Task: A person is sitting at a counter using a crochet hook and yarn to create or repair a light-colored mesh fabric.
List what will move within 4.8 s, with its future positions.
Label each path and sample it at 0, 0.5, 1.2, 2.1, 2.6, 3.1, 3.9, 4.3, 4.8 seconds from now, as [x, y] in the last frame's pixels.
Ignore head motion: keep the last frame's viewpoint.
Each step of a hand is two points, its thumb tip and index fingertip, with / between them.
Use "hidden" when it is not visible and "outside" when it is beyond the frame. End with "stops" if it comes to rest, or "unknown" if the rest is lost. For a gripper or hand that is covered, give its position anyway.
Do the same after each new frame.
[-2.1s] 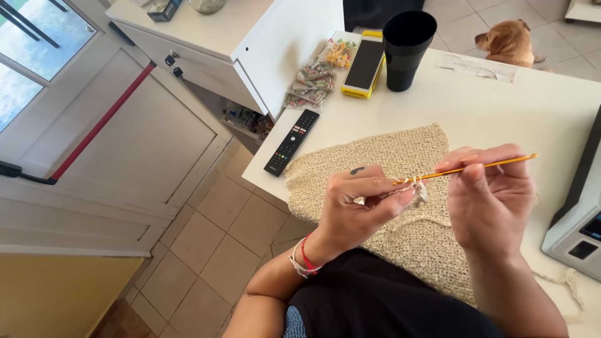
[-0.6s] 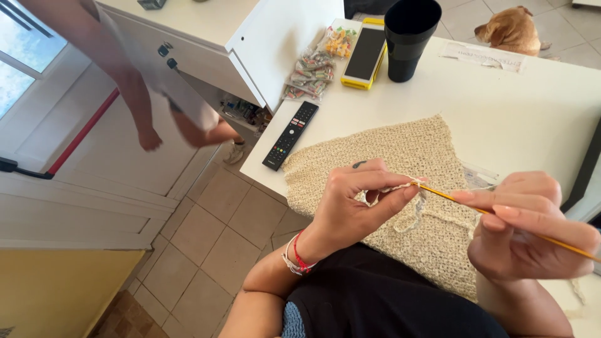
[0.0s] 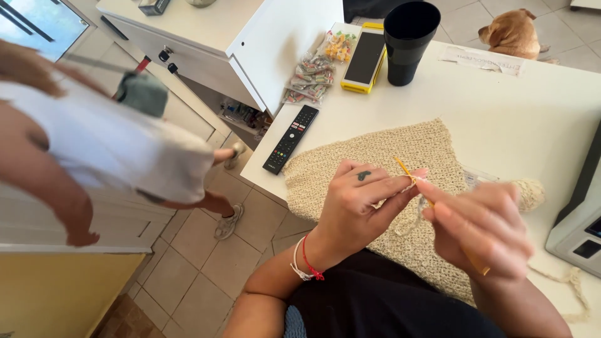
orange crochet hook: [439, 214] [493, 170] [452, 207] [509, 177] [495, 171] [453, 164] [498, 174] [492, 176] [436, 193]
cream yarn with crocheted chain: [413, 195] [412, 202] [422, 201] [417, 201] [419, 209] [422, 178] [433, 176] [428, 171] [409, 156]
left hand: [415, 188]/[414, 187] [410, 200]/[422, 188] [412, 185]/[422, 178] [404, 194]/[429, 194] [410, 206]/[427, 203] [414, 188]/[422, 177] [401, 164]/[416, 176] [396, 160]/[407, 168] [396, 154]/[396, 153]
right hand: [428, 209]/[439, 209] [500, 163]/[502, 164] [449, 208]/[452, 202] [514, 179]/[522, 173] [503, 164]/[507, 164] [466, 162]/[445, 164] [503, 169]/[512, 172] [490, 172]/[502, 173] [426, 184]/[436, 186]

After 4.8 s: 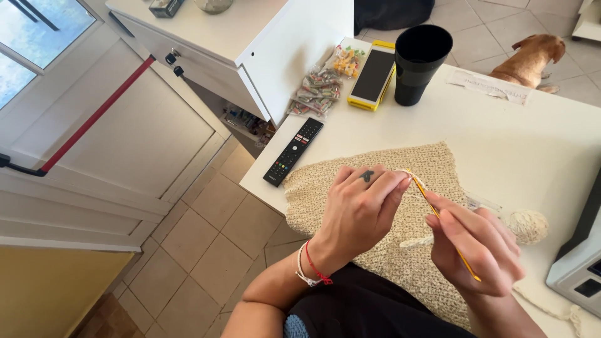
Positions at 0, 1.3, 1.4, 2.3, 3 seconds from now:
orange crochet hook: [444, 226] [462, 218] [462, 210] [508, 186] [479, 162]
cream yarn with crocheted chain: [418, 185] [433, 180] [431, 186] [436, 224] [429, 173]
left hand: [404, 182]/[404, 179] [426, 186]/[430, 177] [420, 196]/[433, 173] [426, 220]/[435, 225] [441, 150]/[431, 174]
right hand: [434, 216]/[445, 219] [452, 210]/[466, 216] [449, 209]/[465, 211] [518, 185]/[517, 180] [483, 166]/[493, 162]

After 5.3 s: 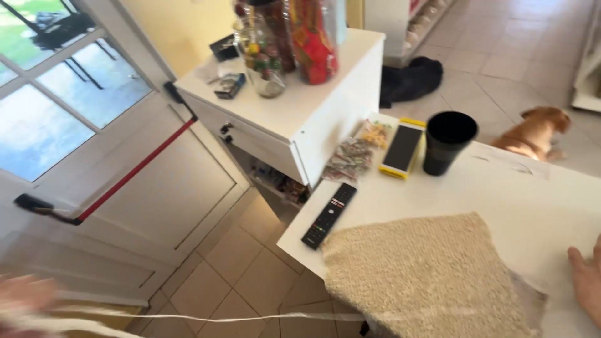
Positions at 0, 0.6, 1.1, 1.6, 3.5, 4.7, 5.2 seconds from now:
orange crochet hook: hidden [397, 235] [405, 195] [396, 184] [428, 248] hidden hidden
cream yarn with crocheted chain: hidden [370, 248] [383, 214] [378, 202] [394, 252] hidden hidden
cream mesh fabric: [423, 280] [435, 277] [445, 259] [446, 263] [447, 273] stops
right hand: [573, 267]/[562, 237] [464, 228]/[488, 211] [529, 264]/[543, 253] [532, 337]/[546, 313] outside/[571, 335] unknown

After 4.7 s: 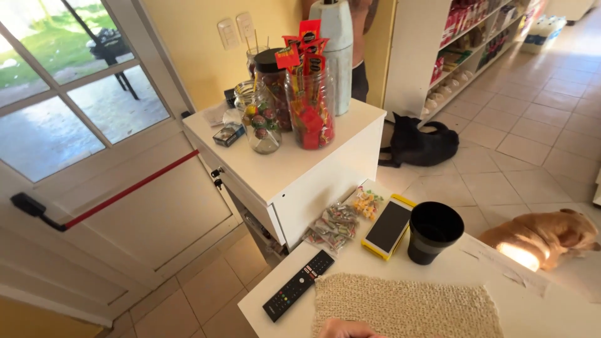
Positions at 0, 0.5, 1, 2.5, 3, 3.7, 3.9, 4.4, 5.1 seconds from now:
cream yarn with crocheted chain: hidden hidden outside [456, 320] [433, 311] outside outside [445, 329] outside

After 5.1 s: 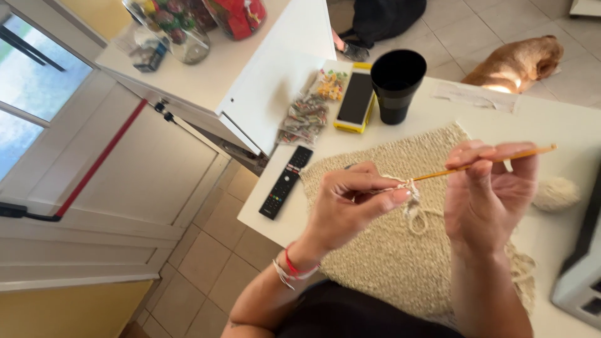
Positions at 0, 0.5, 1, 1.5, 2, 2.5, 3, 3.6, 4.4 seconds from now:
orange crochet hook: [483, 163] [456, 177] [499, 198] [494, 225] [479, 245] [475, 249] [431, 245] [444, 195] [486, 173]
cream yarn with crocheted chain: [413, 198] [413, 216] [406, 212] [400, 211] [395, 216] [392, 214] [391, 199] [404, 206] [407, 212]
left hand: [403, 197]/[406, 189] [403, 218]/[406, 208] [406, 218]/[406, 204] [399, 208]/[406, 189] [396, 195]/[405, 187] [389, 191]/[401, 181] [385, 188]/[380, 170] [403, 204]/[406, 188] [401, 212]/[406, 201]
right hand: [480, 166]/[491, 156] [459, 170]/[466, 174] [492, 200]/[535, 188] [485, 226]/[528, 228] [463, 237]/[506, 248] [452, 237]/[499, 250] [418, 237]/[445, 253] [442, 197]/[463, 196] [487, 169]/[509, 156]

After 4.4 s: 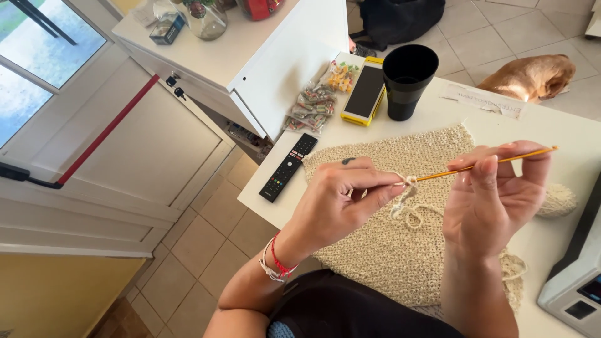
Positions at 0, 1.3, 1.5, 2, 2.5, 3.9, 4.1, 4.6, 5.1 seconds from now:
orange crochet hook: [485, 163] [442, 171] [441, 174] [447, 162] [478, 160] [464, 180] [420, 183] [468, 150] [434, 174]
cream yarn with crocheted chain: [406, 192] [392, 171] [396, 176] [393, 175] [398, 173] [403, 154] [399, 146] [413, 158] [402, 154]
left hand: [400, 191]/[406, 182] [389, 193]/[391, 155] [394, 176]/[397, 164] [390, 179]/[372, 192] [394, 176]/[397, 174] [392, 153]/[400, 139] [387, 146]/[390, 144] [387, 159]/[395, 156] [380, 143]/[379, 135]
right hand: [487, 159]/[510, 149] [451, 170]/[466, 172] [448, 174]/[466, 173] [450, 165]/[469, 173] [479, 164]/[494, 160] [449, 174]/[473, 173] [413, 172]/[420, 178] [474, 146]/[479, 147] [429, 170]/[434, 169]

